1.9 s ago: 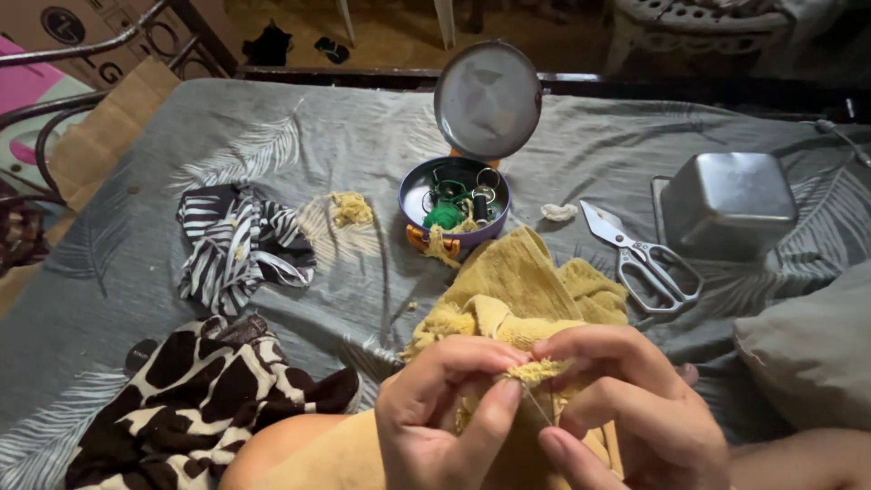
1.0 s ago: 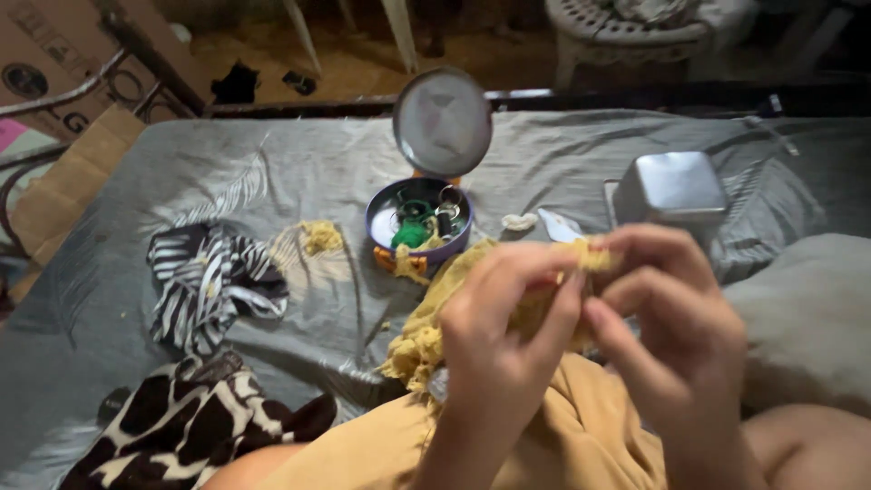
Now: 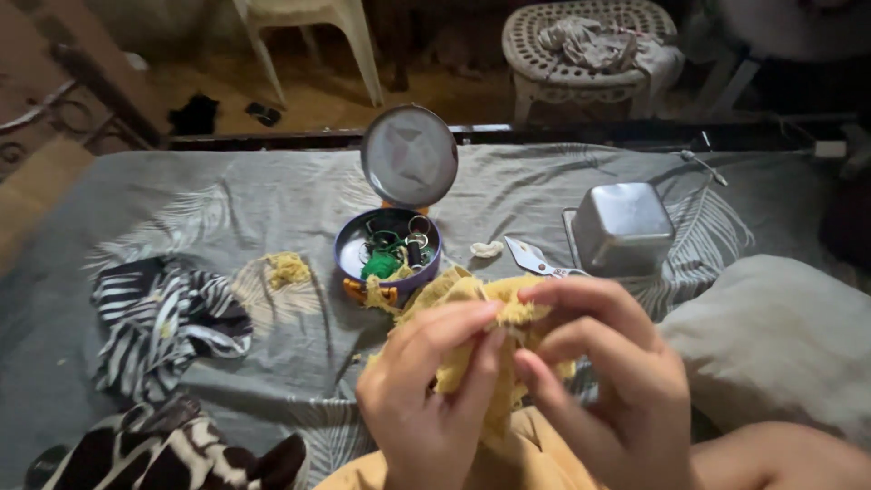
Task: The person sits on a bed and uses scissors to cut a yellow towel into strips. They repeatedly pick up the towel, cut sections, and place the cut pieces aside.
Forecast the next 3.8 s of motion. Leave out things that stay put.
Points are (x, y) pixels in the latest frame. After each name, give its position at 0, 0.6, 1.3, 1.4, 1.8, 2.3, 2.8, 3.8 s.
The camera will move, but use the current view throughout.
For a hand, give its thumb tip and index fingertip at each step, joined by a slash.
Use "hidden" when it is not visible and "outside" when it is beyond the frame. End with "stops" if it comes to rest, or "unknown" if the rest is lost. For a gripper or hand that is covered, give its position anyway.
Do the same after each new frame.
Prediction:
yellow towel: (470, 327) (456, 307) (452, 314) (451, 313) (446, 313) (454, 308) (457, 321) (465, 321)
sewing needle with black thread: hidden hidden hidden hidden hidden hidden (488, 361) (470, 341)
left hand: (497, 329)/(484, 308) (489, 332)/(472, 321) (489, 343)/(472, 331) (493, 345)/(475, 333) (472, 350)/(461, 341) (482, 358)/(469, 344) (479, 355)/(472, 340) (464, 340)/(463, 318)
right hand: (527, 363)/(545, 369) (505, 362)/(523, 366) (505, 368)/(520, 380) (505, 366)/(517, 377) (478, 418)/(497, 369) (487, 406)/(517, 368) (516, 306)/(496, 315) (498, 357)/(496, 328)

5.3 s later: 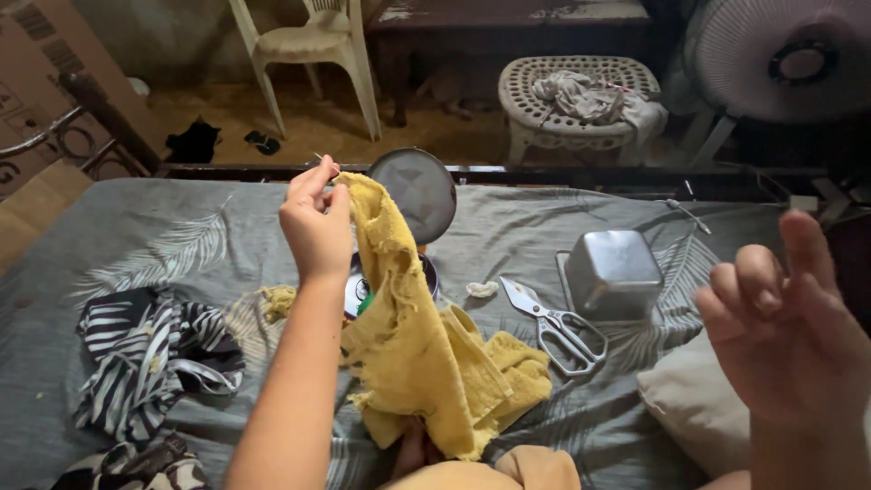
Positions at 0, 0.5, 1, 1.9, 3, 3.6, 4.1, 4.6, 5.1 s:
yellow towel: (429, 340) (425, 341) (428, 345) (429, 382) (432, 372) (432, 376) (427, 373) (416, 369) (404, 374)
sewing needle with black thread: (321, 158) (310, 164) hidden hidden hidden (341, 252) (320, 260) hidden hidden
left hand: (341, 184)/(331, 156) (330, 191)/(319, 163) (325, 196)/(311, 166) (412, 218)/(403, 178) (359, 244)/(347, 213) (349, 271)/(330, 235) (330, 280)/(306, 241) (292, 282)/(265, 249) (252, 297)/(249, 277)
right hand: (803, 287)/(783, 227) (682, 344)/(683, 343) (713, 348)/(707, 332) (261, 376)/(253, 291) (710, 262)/(712, 238) (762, 309)/(741, 317) (791, 318)/(763, 327) (810, 326)/(796, 340) (829, 312)/(809, 322)

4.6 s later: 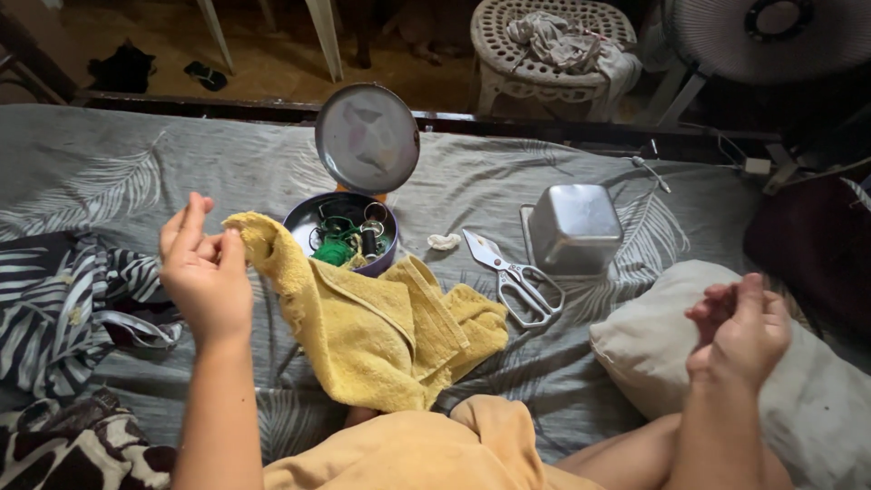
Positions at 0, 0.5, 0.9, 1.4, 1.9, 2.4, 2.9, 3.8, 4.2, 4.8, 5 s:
yellow towel: (374, 324) (362, 330) (366, 333) (336, 335) stops
sewing needle with black thread: hidden hidden hidden hidden (568, 287) (517, 313) (462, 340) (441, 355) (452, 344) hidden hidden
left hand: (232, 230)/(197, 192) (185, 247)/(180, 224) (219, 269)/(223, 245) (556, 301)/(565, 283) (462, 312)/(504, 309) (430, 294)/(451, 306) (464, 319)/(482, 328) (426, 333)/(447, 350) (434, 336)/(480, 374) (398, 326)/(492, 330) (420, 337)/(476, 305)
right hand: (757, 280)/(743, 293) (772, 267)/(754, 277) (750, 239)/(734, 256) (562, 263)/(571, 273) (591, 252)/(576, 271) (572, 273)/(557, 279) (467, 360)/(470, 344) (518, 339)/(527, 306) (470, 348)/(464, 327) (489, 389)/(505, 362) (446, 439)/(470, 406)

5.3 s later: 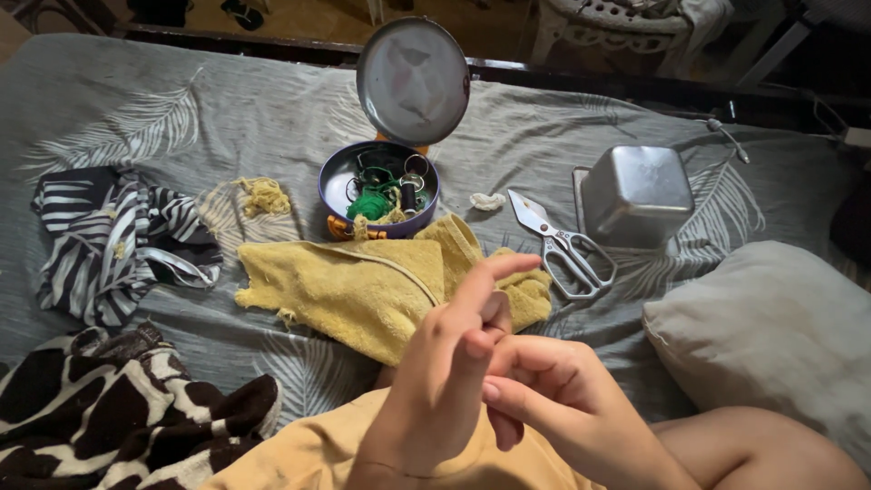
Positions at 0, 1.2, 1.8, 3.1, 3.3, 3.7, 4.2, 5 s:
sewing needle with black thread: hidden (423, 356) (459, 368) (467, 319) (481, 304) (685, 190) outside hidden
left hand: (475, 331)/(526, 264) (255, 317)/(439, 210) (272, 354)/(479, 236) (430, 298)/(459, 315) (443, 301)/(461, 327) (516, 298)/(520, 289) (476, 230)/(482, 236) (302, 204)/(299, 197)
right hand: (490, 390)/(487, 401) (524, 349)/(527, 320) (457, 389)/(468, 372) (527, 324)/(519, 322) (560, 290)/(548, 286) (731, 175)/(710, 179) outside outside

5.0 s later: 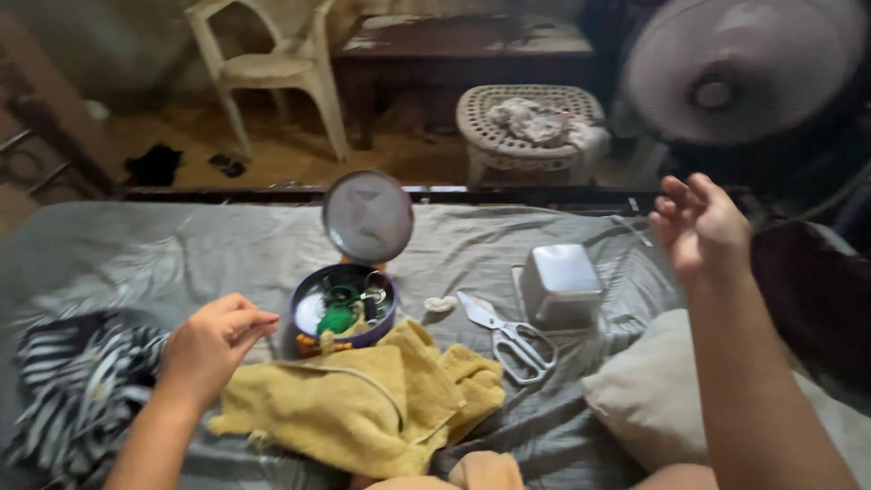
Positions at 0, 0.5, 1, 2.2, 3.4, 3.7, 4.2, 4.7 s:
yellow towel: (367, 397) (367, 397) (367, 397) (367, 397) (367, 397) (367, 397) (367, 397) (383, 410)
left hand: (272, 327)/(270, 321) (244, 361)/(242, 343) (255, 386)/(269, 351) (153, 415)/(151, 405) (221, 381)/(222, 367) (344, 327)/(353, 318) (366, 317)/(383, 289) (221, 389)/(209, 390)
right hand: (701, 178)/(693, 182) (675, 221)/(666, 226) (695, 247)/(682, 250) (642, 266)/(630, 270) (591, 290)/(586, 285) (426, 304)/(412, 284) (414, 332)/(408, 334) (464, 341)/(452, 341)

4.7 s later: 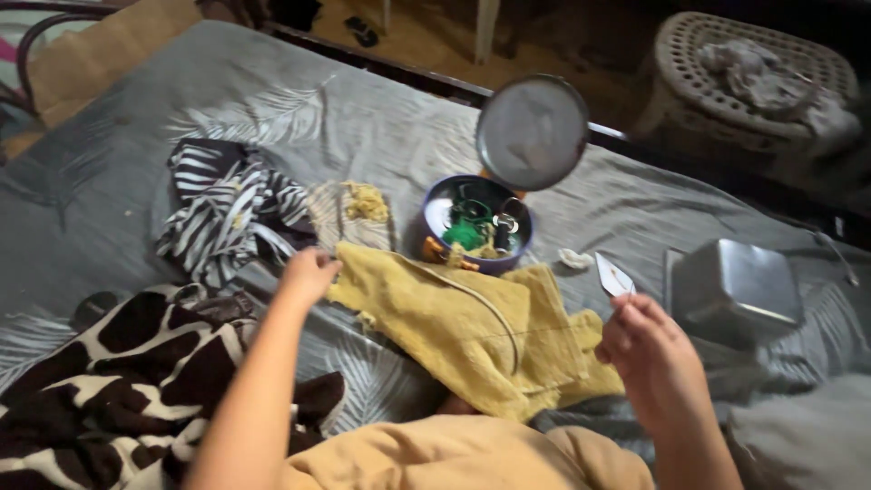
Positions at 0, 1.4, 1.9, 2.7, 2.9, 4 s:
yellow towel: (470, 333) (532, 370) (654, 379) (709, 374) (705, 383) (700, 410)
left hand: (341, 259)/(330, 256) (594, 314)/(598, 303) (815, 319)/outside (817, 287)/(841, 270) (821, 301)/(847, 289) (820, 349)/(851, 331)
right hand: (633, 314)/(616, 309) (679, 370)/(652, 368) outside (820, 383)/outside (803, 389)/outside (807, 413)/outside

